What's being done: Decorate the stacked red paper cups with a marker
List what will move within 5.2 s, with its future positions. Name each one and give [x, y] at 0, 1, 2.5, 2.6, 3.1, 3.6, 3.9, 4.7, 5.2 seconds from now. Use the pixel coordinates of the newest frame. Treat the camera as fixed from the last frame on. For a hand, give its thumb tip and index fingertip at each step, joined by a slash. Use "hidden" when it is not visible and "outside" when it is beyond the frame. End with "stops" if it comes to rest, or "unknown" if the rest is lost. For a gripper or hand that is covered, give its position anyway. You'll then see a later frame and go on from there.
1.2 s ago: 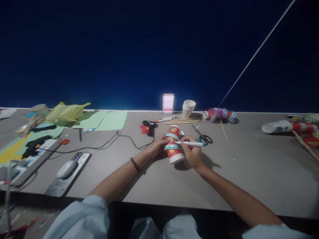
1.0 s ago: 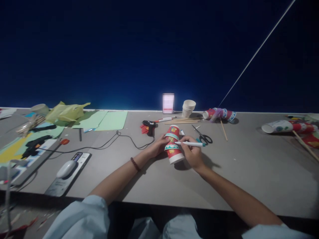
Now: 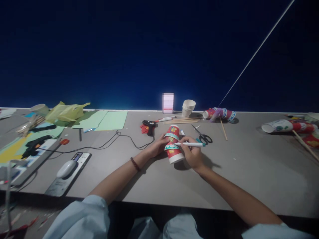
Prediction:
left hand: [171, 140]/[173, 134] [171, 140]/[172, 134] [171, 140]/[172, 131] [172, 140]/[171, 129] stops

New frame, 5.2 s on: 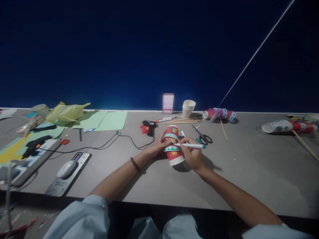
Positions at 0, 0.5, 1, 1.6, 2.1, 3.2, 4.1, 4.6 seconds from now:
left hand: [171, 141]/[169, 128] [171, 141]/[169, 128] [171, 141]/[169, 128] [170, 137]/[176, 134] [169, 135]/[175, 132] [168, 135]/[176, 136] stops

